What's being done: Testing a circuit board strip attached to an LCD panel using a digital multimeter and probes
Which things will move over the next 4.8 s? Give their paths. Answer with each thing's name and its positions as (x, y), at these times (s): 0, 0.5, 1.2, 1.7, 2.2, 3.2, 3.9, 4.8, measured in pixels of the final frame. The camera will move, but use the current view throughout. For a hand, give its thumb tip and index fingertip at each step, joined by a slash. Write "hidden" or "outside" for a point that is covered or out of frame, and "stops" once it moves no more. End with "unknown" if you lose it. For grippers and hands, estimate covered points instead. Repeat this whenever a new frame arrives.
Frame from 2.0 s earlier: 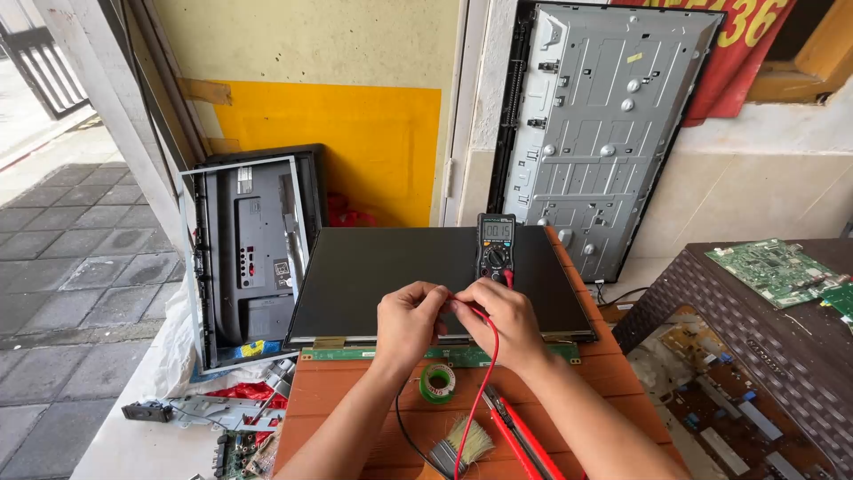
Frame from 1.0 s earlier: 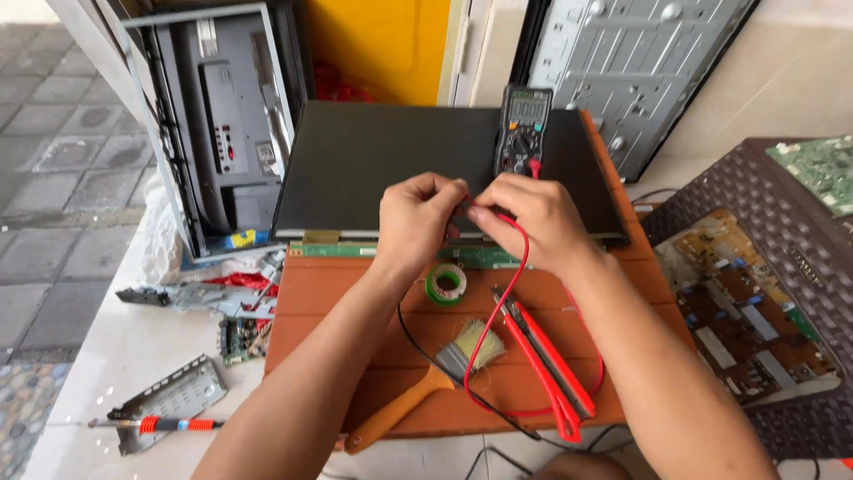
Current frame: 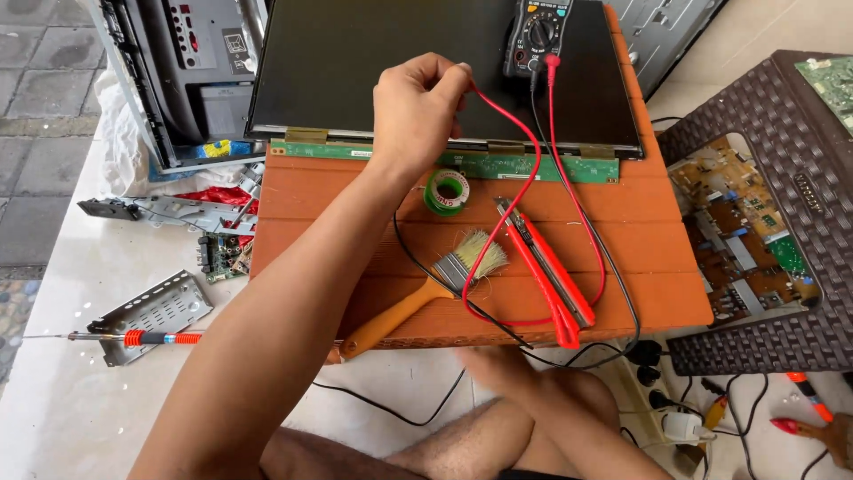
red multimeter probe with lead: (475, 88) (481, 85) (486, 89) (494, 91) (503, 102) (544, 62) (556, 72) (737, 39)
black multimeter probe with lead: hidden hidden hidden hidden (441, 177) (472, 152) (508, 177) (442, 102)
left hand: (464, 73)/(469, 97) (473, 74)/(476, 99) (478, 78)/(479, 107) (485, 84)/(490, 106) (497, 86)/(501, 108) (502, 117)/(487, 69) (507, 143)/(556, 107) (445, 112)/(434, 96)
right hand: (470, 378)/(463, 368) (574, 388)/(569, 380) outside/(564, 479) unknown

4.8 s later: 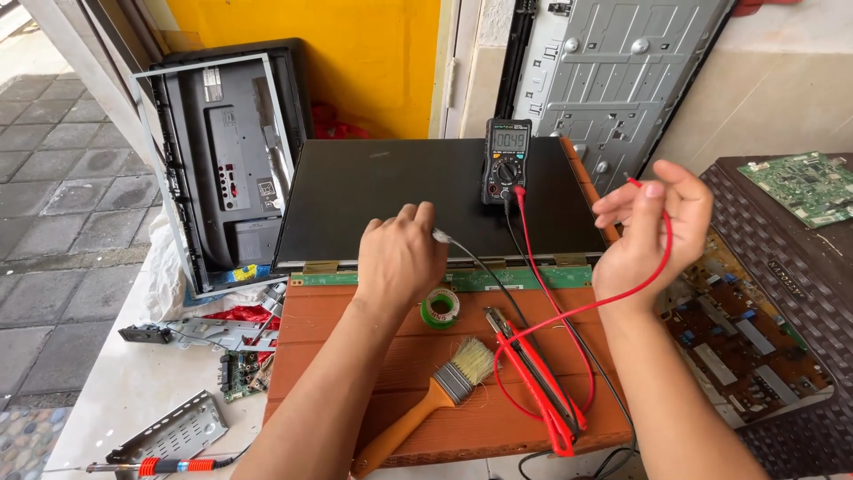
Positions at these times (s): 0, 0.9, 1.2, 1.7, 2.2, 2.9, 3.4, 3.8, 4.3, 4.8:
red multimeter probe with lead: (636, 184) (497, 261) (492, 262) stops
black multimeter probe with lead: (429, 232) (433, 273) stops
left hand: (432, 239)/(422, 228) (455, 282)/(458, 269) (453, 280)/(456, 269) (454, 285)/(454, 274) stops
right hand: (656, 189)/(660, 170) (489, 268)/(483, 266) (489, 267)/(482, 269) stops

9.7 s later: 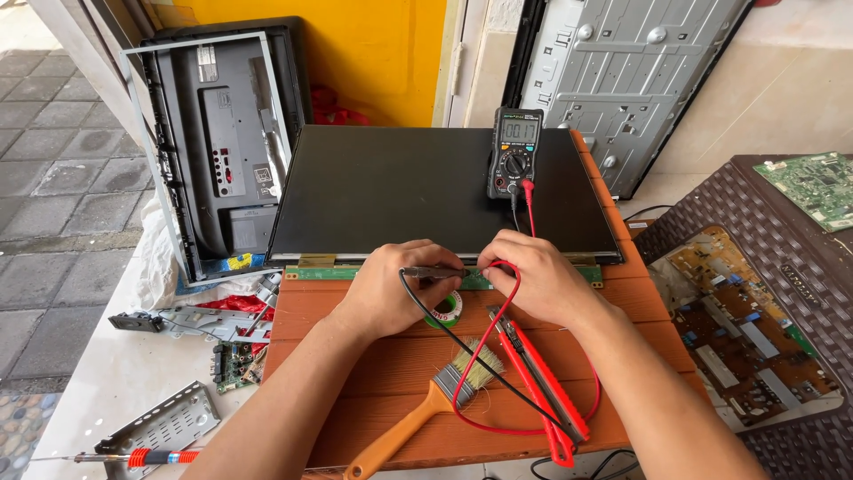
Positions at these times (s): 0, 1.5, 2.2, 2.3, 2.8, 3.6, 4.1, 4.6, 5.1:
red multimeter probe with lead: (492, 265) (496, 264) (497, 263) (497, 263) (498, 261) (498, 261) (499, 260) (510, 260) (509, 260)
left hand: (452, 285)/(455, 271) (453, 283)/(456, 269) (456, 286)/(459, 272) (457, 287)/(459, 272) (458, 283)/(461, 270) (459, 284)/(462, 271) (459, 284)/(462, 271) (468, 285)/(470, 271) (469, 287)/(469, 273)

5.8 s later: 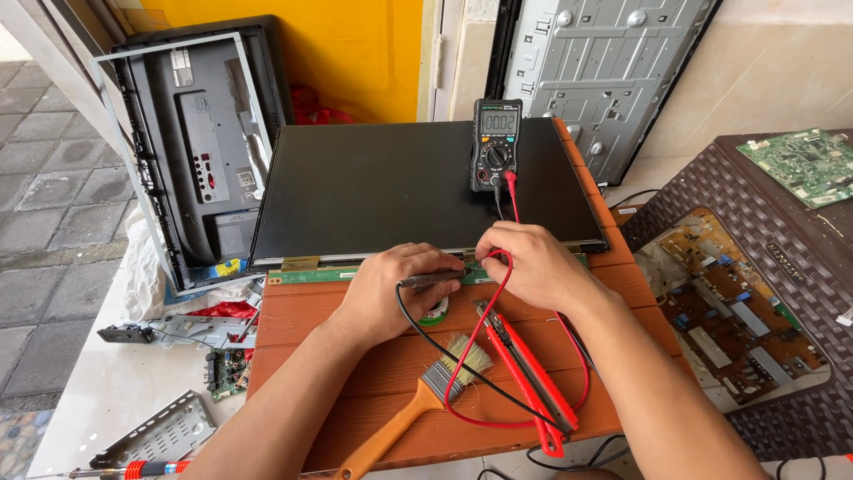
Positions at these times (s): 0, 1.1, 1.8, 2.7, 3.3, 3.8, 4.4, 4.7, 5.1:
red multimeter probe with lead: (493, 253) (495, 256) (497, 256) (498, 254) (498, 254) (500, 254) (508, 256) (510, 257) (513, 247)
right hand: (490, 263)/(487, 266) (491, 267)/(491, 269) (491, 265)/(493, 268) (491, 264)/(493, 266) (491, 265)/(494, 266) (491, 264)/(492, 265) (498, 266)/(504, 270) (499, 266)/(506, 271) (505, 252)/(510, 257)

